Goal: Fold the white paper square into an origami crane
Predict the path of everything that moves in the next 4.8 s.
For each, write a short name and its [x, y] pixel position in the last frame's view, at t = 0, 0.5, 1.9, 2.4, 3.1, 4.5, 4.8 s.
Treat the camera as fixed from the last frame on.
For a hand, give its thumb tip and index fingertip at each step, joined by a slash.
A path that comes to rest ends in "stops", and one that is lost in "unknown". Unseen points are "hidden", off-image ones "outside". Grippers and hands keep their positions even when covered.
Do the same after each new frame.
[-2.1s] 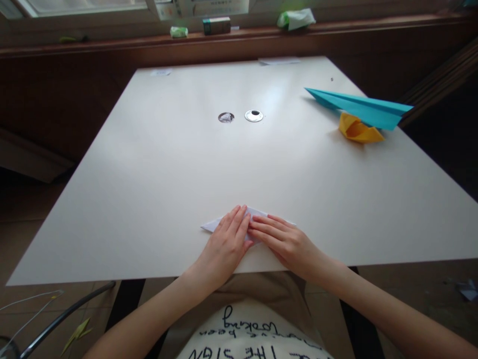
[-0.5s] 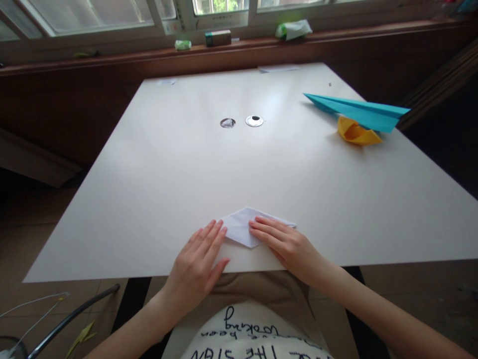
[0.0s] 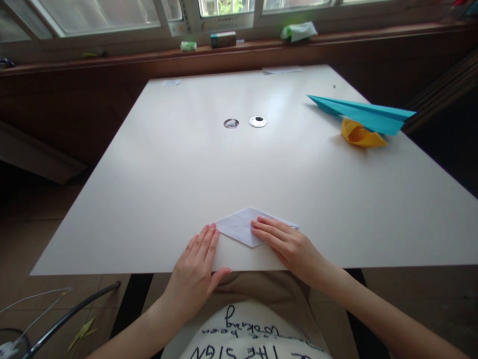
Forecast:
folded white origami paper: [251, 227] [251, 227] [251, 227] [251, 227] [256, 204] [242, 200] [243, 190]
left hand: [228, 267]/[219, 232] [222, 259]/[215, 230] [247, 240]/[251, 216] [234, 244]/[239, 219] [241, 195]/[247, 195] [240, 187]/[240, 187] [244, 196]/[248, 174]
right hand: [270, 241]/[252, 231] [272, 240]/[253, 231] [277, 258]/[287, 222] [284, 255]/[292, 222] [276, 210]/[266, 196] [254, 206]/[243, 192] [252, 202]/[244, 190]

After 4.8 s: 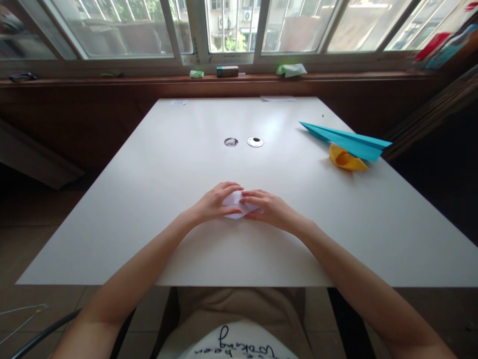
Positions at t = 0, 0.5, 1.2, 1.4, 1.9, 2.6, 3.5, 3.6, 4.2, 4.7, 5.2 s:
folded white origami paper: [239, 204] [243, 195] [244, 199] stops
left hand: [240, 210]/[244, 191] [238, 204]/[242, 202] [239, 199]/[237, 204] [240, 200]/[236, 205] [242, 203]/[235, 207] [241, 203]/[236, 205] [239, 204]/[247, 204] [239, 204]/[248, 206] [235, 208]/[238, 213] [224, 214]/[227, 218] [224, 210]/[223, 215]
right hand: [247, 216]/[240, 204] [253, 205]/[249, 198] [251, 201]/[253, 206] [250, 201]/[255, 207] [251, 203]/[256, 206] [252, 204]/[253, 206] [252, 205]/[254, 205] [250, 205]/[256, 206] [256, 209]/[264, 207] [261, 209]/[268, 207] [259, 206]/[263, 196]

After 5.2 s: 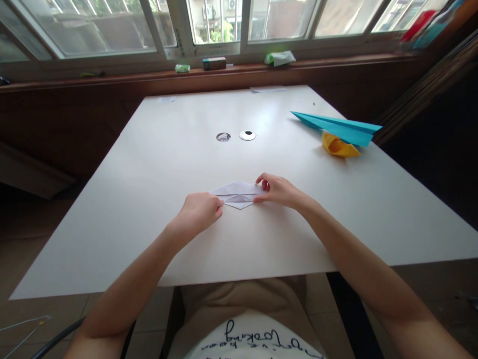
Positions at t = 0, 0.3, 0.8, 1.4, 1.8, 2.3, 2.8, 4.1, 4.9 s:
folded white origami paper: [240, 194] [233, 200] [242, 203] [239, 201] [240, 196] [239, 195] [240, 195] [240, 196] [245, 204]
left hand: [220, 206]/[219, 211] [229, 200]/[218, 197] [231, 203]/[242, 196] [234, 212]/[236, 207] [235, 201]/[235, 206] [235, 202]/[234, 206] [238, 201]/[237, 204] [236, 198]/[239, 196] [243, 214]/[246, 206]
right hand: [255, 199]/[258, 189] [242, 204]/[249, 205] [249, 199]/[246, 197] [245, 211]/[244, 207] [247, 204]/[248, 204] [246, 202]/[247, 205] [244, 201]/[244, 203] [246, 196]/[251, 201] [252, 203]/[258, 206]

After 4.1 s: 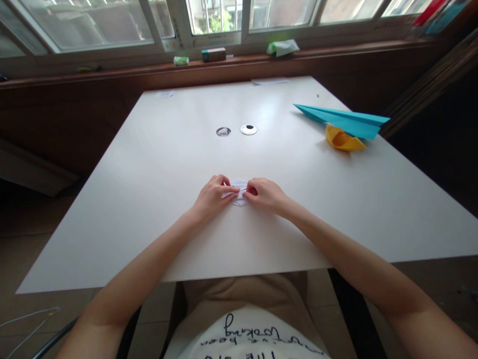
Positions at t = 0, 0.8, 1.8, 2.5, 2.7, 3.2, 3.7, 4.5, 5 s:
folded white origami paper: [240, 192] [245, 200] [248, 207] [248, 207] [248, 207] [249, 207] [249, 208] [252, 207] [254, 207]
left hand: [236, 194]/[240, 192] [243, 211]/[246, 202] [246, 207]/[250, 211] [247, 207]/[250, 212] [246, 207]/[252, 211] [248, 207]/[255, 209] stops
right hand: [246, 193]/[251, 197] [253, 200]/[259, 203] [257, 203]/[260, 206] [256, 202]/[258, 205] [256, 202]/[258, 205] [256, 202]/[258, 205] [256, 202]/[259, 205] [258, 202]/[262, 203] [258, 202]/[264, 198]

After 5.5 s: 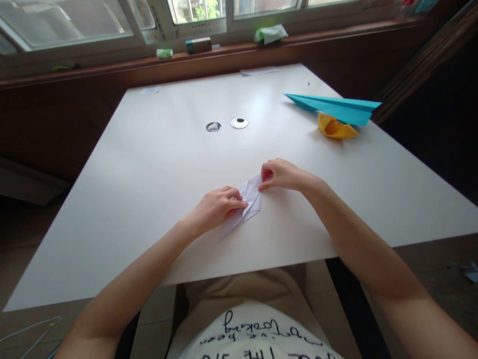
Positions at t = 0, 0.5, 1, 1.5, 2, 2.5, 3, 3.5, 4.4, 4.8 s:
right hand: [259, 188]/[265, 182] [247, 199]/[249, 198] [244, 200]/[248, 198] [246, 201]/[251, 198] [246, 202]/[251, 199] [245, 203]/[251, 198] [245, 203]/[251, 198] [244, 203]/[251, 199] [249, 174]/[252, 176] [255, 195]/[255, 193]

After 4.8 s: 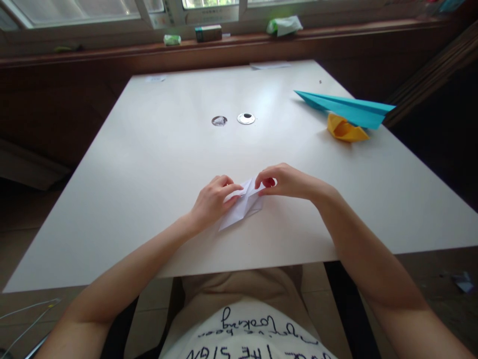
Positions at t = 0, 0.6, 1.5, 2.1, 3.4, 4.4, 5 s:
folded white origami paper: [244, 201] [245, 204] [241, 202] [243, 197] [245, 197] [230, 168] [241, 186]
left hand: [238, 195]/[242, 192] [238, 199]/[247, 199] [244, 212]/[243, 198] [234, 203]/[244, 196] [233, 201]/[241, 202] [226, 173]/[223, 171] [224, 169]/[242, 178]
right hand: [260, 193]/[260, 192] [256, 196]/[257, 199] [248, 195]/[248, 197] [248, 189]/[245, 192] [249, 191]/[246, 189] [264, 155]/[253, 160] [244, 184]/[238, 174]

